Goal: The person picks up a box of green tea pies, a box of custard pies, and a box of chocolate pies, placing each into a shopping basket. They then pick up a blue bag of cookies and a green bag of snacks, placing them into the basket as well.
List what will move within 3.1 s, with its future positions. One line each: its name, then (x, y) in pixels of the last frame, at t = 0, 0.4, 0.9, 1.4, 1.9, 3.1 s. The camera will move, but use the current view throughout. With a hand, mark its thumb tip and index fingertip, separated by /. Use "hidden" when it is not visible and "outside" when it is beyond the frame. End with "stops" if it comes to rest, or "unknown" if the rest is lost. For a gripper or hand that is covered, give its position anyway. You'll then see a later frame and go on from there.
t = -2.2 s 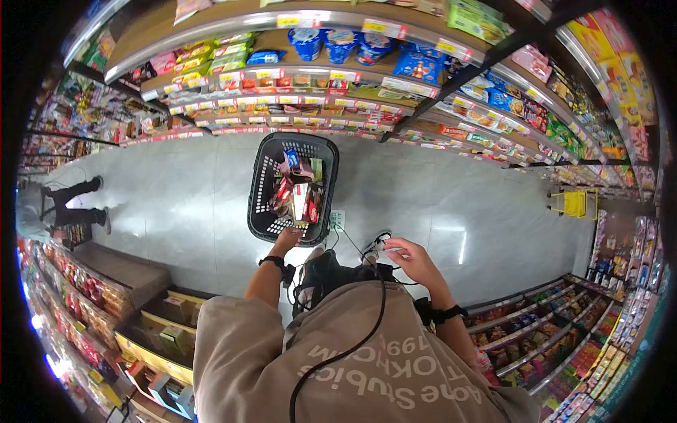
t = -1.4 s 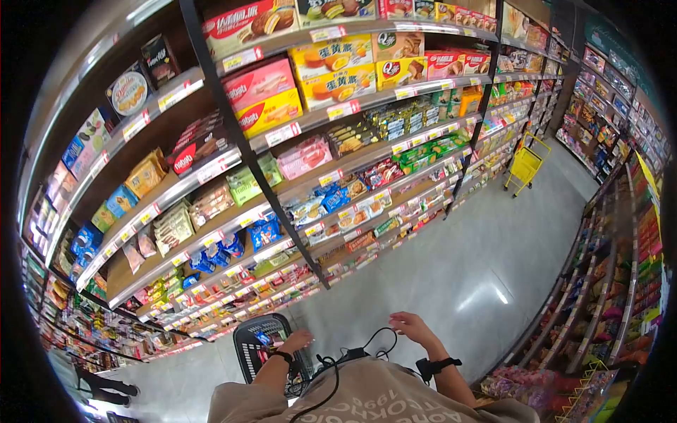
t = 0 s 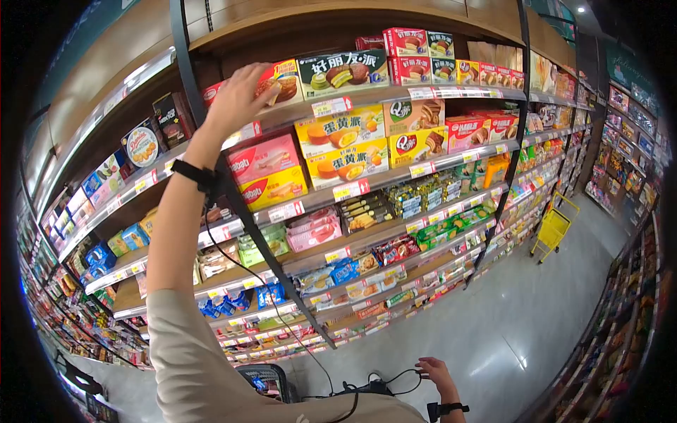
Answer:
left hand: (276, 89)/(267, 64) (279, 44)/(262, 54) (284, 56)/(277, 77) (290, 52)/(281, 72) (349, 75)/(336, 53) (372, 68)/(359, 49)
right hand: (422, 363)/(419, 360) (419, 333)/(418, 333) (399, 307)/(399, 308) (403, 306)/(401, 307) (416, 305)/(415, 306) (450, 299)/(447, 300)

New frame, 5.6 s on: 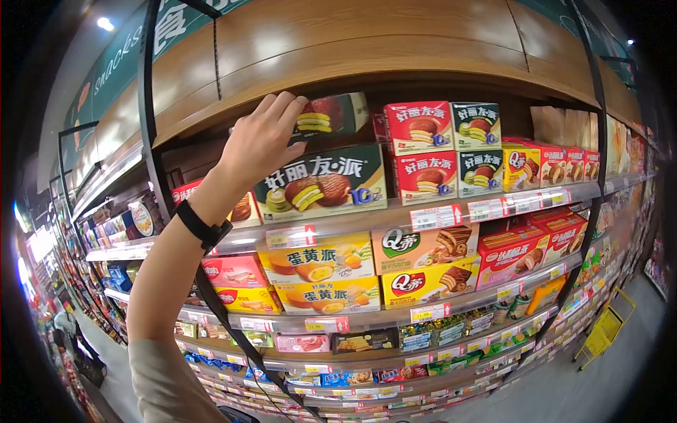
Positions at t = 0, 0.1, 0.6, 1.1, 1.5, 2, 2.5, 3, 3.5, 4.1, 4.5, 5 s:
dark green box of green tea pies: (307, 118) (306, 133) (302, 287) (322, 390) (293, 391) (269, 405) (259, 412) (258, 415) (254, 415) outside outside outside

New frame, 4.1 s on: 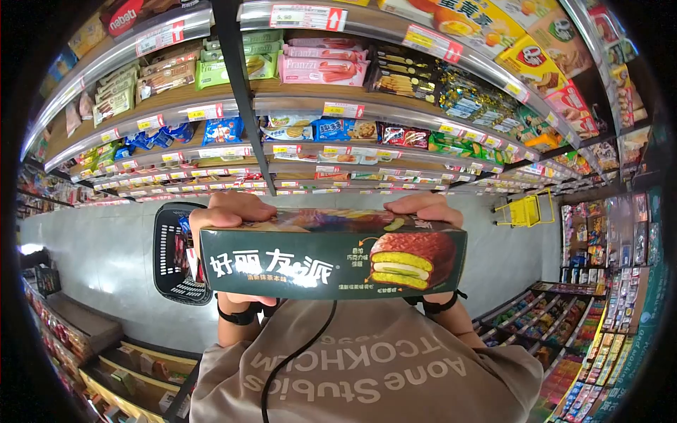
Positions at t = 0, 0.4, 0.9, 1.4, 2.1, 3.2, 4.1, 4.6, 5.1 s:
dark green box of green tea pies: (333, 256) (346, 298) (352, 340) (337, 369) (216, 355) (168, 321) (124, 252) (170, 273) (183, 265)
left hand: (288, 310)/(233, 216) (346, 374)/(303, 289) outside/(363, 390) outside (160, 412)/(124, 366) (91, 329)/(91, 295) (79, 276)/(78, 263) (143, 274)/(146, 276) (165, 277)/(167, 277)
right hand: (391, 255)/(421, 212) (440, 314)/(463, 288) (438, 387)/(469, 353) (414, 421)/(448, 388) (219, 413)/(236, 390) (146, 369)/(161, 337) (168, 348)/(168, 330) (189, 332)/(191, 324) (293, 373)/(292, 371)

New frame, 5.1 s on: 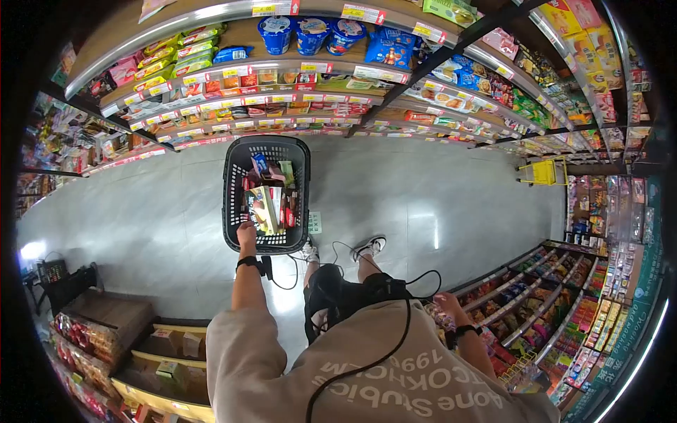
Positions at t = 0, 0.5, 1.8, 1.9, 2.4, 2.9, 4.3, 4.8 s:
left hand: (252, 224)/(253, 223) (307, 235)/(309, 236) (408, 188)/(406, 191) (422, 175)/(420, 176) (405, 165)/(403, 169) (412, 144)/(410, 147) (608, 63)/(605, 35) (608, 56)/(606, 38)
right hand: (436, 297)/(432, 296) (426, 274)/(422, 274) (463, 237)/(459, 238) (468, 229)/(464, 229) (474, 199)/(470, 201) (478, 179)/(473, 182) (489, 175)/(485, 177) (492, 173)/(490, 176)

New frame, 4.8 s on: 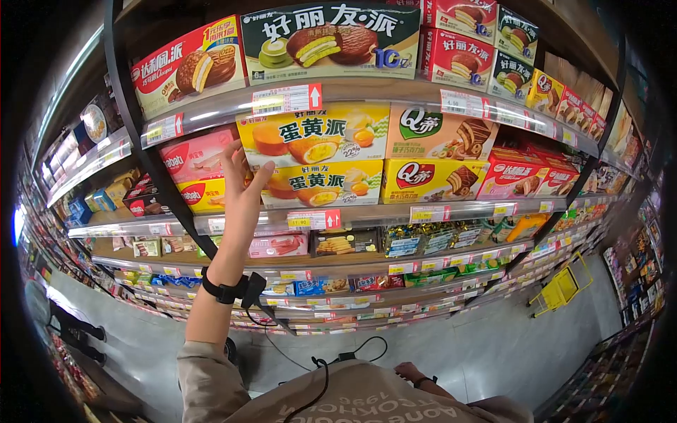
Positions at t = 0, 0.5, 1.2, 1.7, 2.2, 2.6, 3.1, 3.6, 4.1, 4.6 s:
yellow box of custard pies: (314, 134) (316, 136) (301, 165) (290, 298) (288, 354) (262, 374) (221, 370) (181, 400) (159, 394) (121, 374)
left hand: (271, 165)/(247, 141) (268, 164)/(241, 137) (272, 223)/(236, 181) (240, 334)/(234, 303) (252, 407)/(228, 385) (230, 415)/(217, 398) (192, 405)/(178, 383) outside/(152, 415) (141, 420)/(141, 417) (105, 388)/(107, 391)
right hand: (394, 369)/(394, 371) (401, 370)/(400, 373) (399, 372)/(398, 374) (412, 345)/(410, 345) (342, 336)/(332, 327) (317, 357)/(292, 333) (240, 374)/(235, 339) (188, 386)/(185, 364) (166, 370)/(164, 359) (127, 346)/(127, 341)

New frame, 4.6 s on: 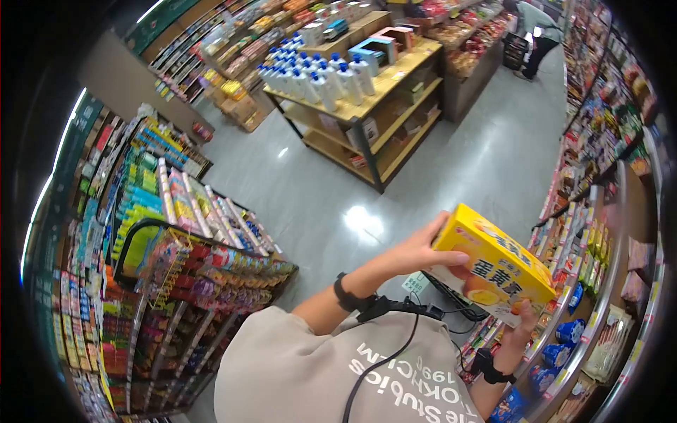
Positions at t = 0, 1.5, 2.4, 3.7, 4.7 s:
yellow box of custard pies: (492, 266) (548, 300) (479, 347) (482, 338) (510, 290)
left hand: (470, 257)/(468, 227) (549, 268)/(554, 260) (509, 309)/(525, 313) (503, 292)/(546, 293) (526, 231)/(550, 240)
right hand: (523, 304)/(533, 285) (547, 340)/(553, 341) (441, 376)/(448, 394) (439, 361)/(458, 403) (486, 339)/(515, 378)

